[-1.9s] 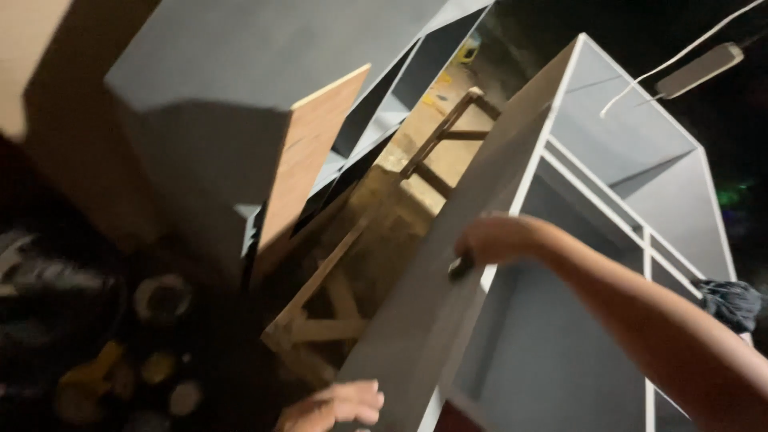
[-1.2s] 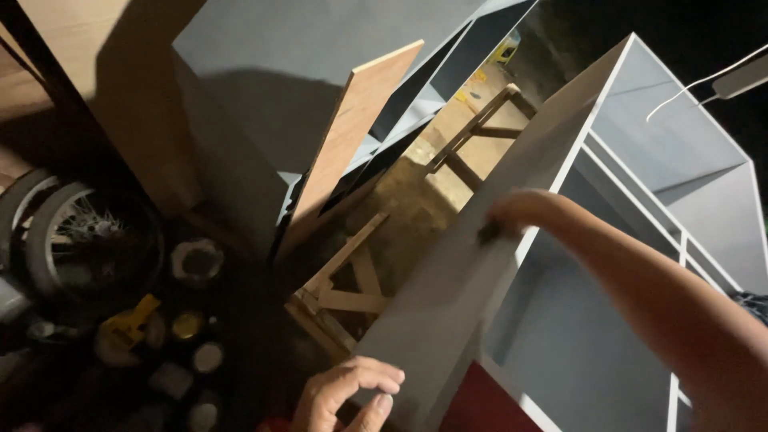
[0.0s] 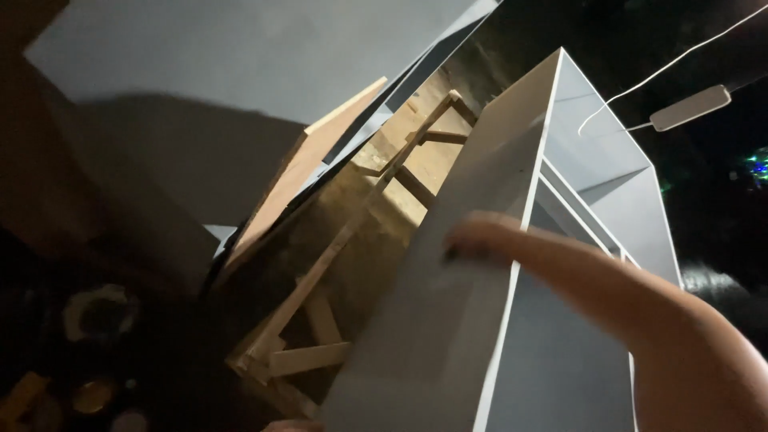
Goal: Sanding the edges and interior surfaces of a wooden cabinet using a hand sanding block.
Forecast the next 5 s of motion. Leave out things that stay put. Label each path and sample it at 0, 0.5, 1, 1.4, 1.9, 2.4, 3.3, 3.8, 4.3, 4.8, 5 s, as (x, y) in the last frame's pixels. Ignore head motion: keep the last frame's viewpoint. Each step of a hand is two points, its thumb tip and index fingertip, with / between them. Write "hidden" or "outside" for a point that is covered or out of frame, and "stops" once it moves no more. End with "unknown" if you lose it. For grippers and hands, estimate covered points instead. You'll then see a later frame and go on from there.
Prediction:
folded dark sandpaper: (454, 253) (426, 327) outside outside outside outside outside outside outside outside outside
left hand: outside/(333, 420) outside outside outside outside outside outside outside outside outside outside
right hand: (450, 248)/(451, 249) (439, 325)/(418, 328) outside outside outside (455, 427)/outside outside outside outside outside outside

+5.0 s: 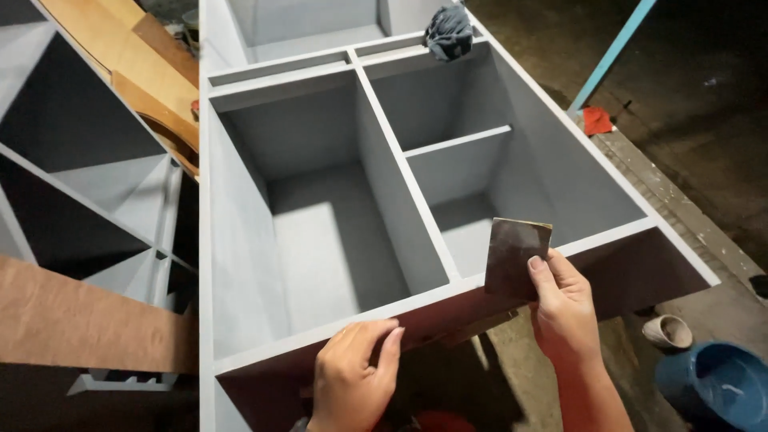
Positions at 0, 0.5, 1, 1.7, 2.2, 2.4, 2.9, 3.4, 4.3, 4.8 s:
folded dark sandpaper: (517, 257) (552, 251) (687, 233) (743, 200) (754, 139) (725, 120) (622, 45) outside outside outside
left hand: (396, 330)/(396, 332) (472, 299)/(471, 294) (644, 254)/(641, 245) (711, 226)/(702, 219) (763, 163)/(747, 161) (752, 131)/(723, 104) (589, 61)/(597, 58) (542, 6)/(541, 11) outside outside
right hand: (533, 259)/(516, 247) (563, 260)/(553, 252) (704, 253)/(701, 232) (761, 203)/(732, 197) outside/(737, 129) (741, 119)/(714, 114) (641, 50)/(627, 47) outside/(544, 1) outside outside

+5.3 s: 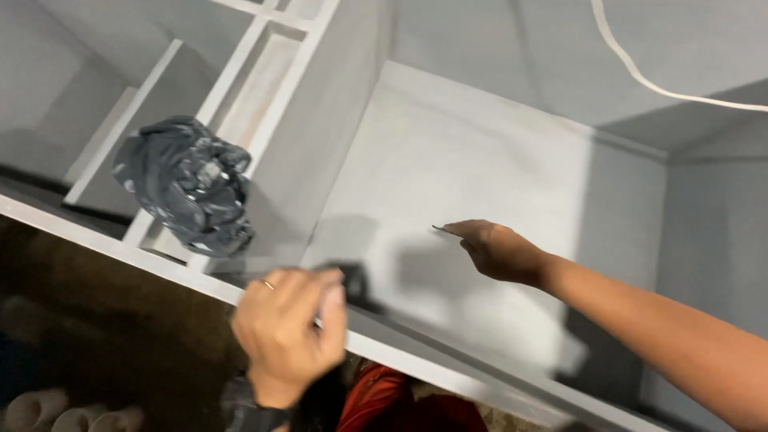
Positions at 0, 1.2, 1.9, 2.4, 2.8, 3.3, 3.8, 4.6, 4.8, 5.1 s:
folded dark sandpaper: (446, 230) (388, 247) (392, 277) (351, 280) (456, 323) (315, 266) (463, 283) (487, 270) (387, 225) (419, 241)
left hand: (335, 287)/(341, 279) (322, 252)/(319, 244) (322, 233)/(317, 228) (312, 243)/(314, 232) (274, 234)/(288, 226) (231, 276)/(235, 260) (246, 264)/(254, 247) (287, 237)/(287, 232) stops
right hand: (470, 243)/(448, 230) (408, 263)/(379, 255) (412, 299)/(388, 287) (371, 298)/(350, 290) (483, 337)/(452, 330) (328, 280)/(303, 277) (491, 311)/(455, 290) (522, 302)/(480, 280) (404, 244)/(380, 232) (433, 264)/(414, 251)

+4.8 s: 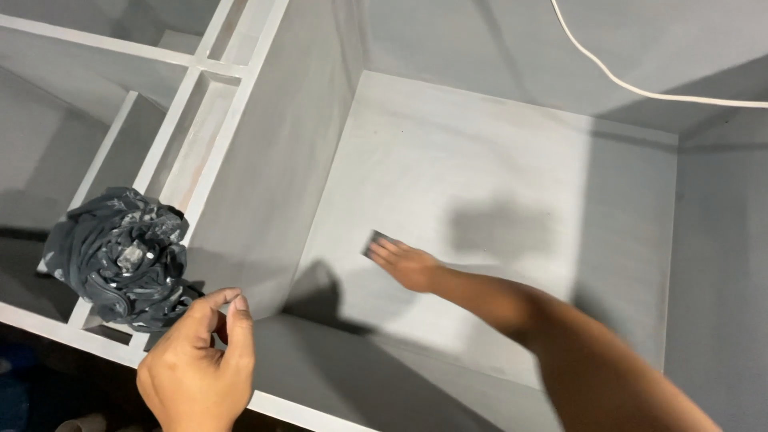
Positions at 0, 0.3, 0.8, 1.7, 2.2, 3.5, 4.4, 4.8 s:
folded dark sandpaper: (377, 246) (409, 261) (382, 253) (344, 229) (512, 265) (561, 261) (476, 232) (505, 233)
left hand: (234, 302)/(233, 294) (232, 303)/(234, 296) (234, 304)/(236, 297) (226, 308)/(228, 303) (226, 303)/(232, 290) (243, 297)/(242, 296) (248, 300)/(243, 286) (252, 301)/(244, 286)
right hand: (396, 265)/(370, 254) (425, 284)/(405, 272) (407, 270)/(378, 263) (356, 245)/(337, 238) (545, 293)/(506, 272) (582, 291)/(553, 266) (494, 263)/(466, 237) (514, 263)/(495, 236)

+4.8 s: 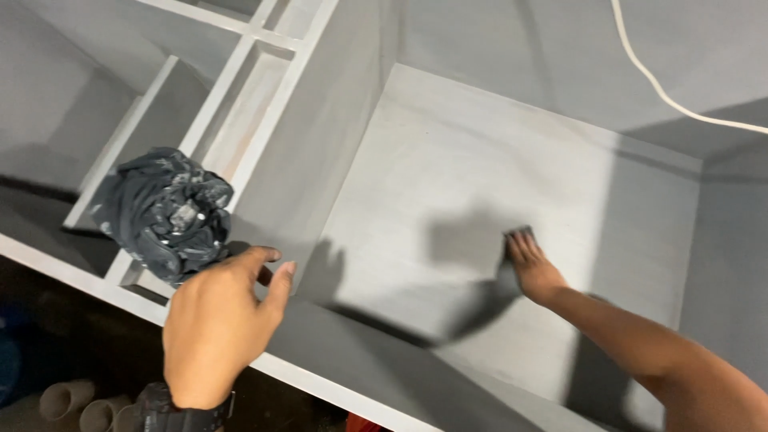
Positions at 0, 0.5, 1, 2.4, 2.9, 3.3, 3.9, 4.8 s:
folded dark sandpaper: (518, 236) (367, 177) (594, 265) (627, 262) (381, 166) (515, 216) (468, 193) (648, 274)
right hand: (525, 267)/(508, 239) (378, 200)/(357, 183) (607, 297)/(584, 268) (601, 275)/(620, 250) (381, 189)/(372, 169) (502, 242)/(506, 215) (462, 212)/(458, 193) (629, 293)/(640, 262)

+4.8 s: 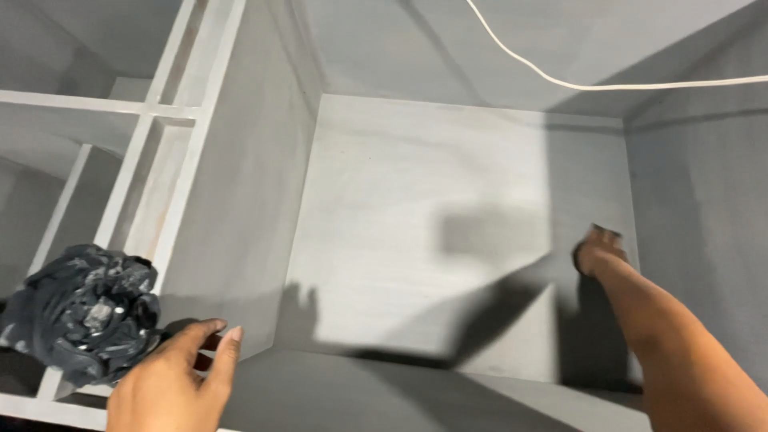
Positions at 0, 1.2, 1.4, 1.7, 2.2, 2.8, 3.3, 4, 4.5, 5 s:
folded dark sandpaper: (605, 236) (524, 197) (589, 235) (414, 183) (405, 170) (442, 146) (354, 160) (378, 160) (337, 190) (444, 178)
left hand: (235, 336)/(222, 328) (247, 338)/(233, 326) (252, 342)/(235, 328) (261, 338)/(245, 324) (249, 341)/(236, 327) (260, 339)/(239, 325) (255, 344)/(231, 327) (261, 344)/(240, 328) (250, 345)/(233, 330) (251, 350)/(236, 328)
right hand: (592, 259)/(595, 227) (515, 216)/(517, 194) (557, 243)/(588, 223) (397, 195)/(402, 174) (407, 191)/(393, 173) (429, 170)/(431, 148) (380, 155)/(350, 172) (374, 186)/(371, 160) (365, 187)/(331, 191) (437, 197)/(438, 175)

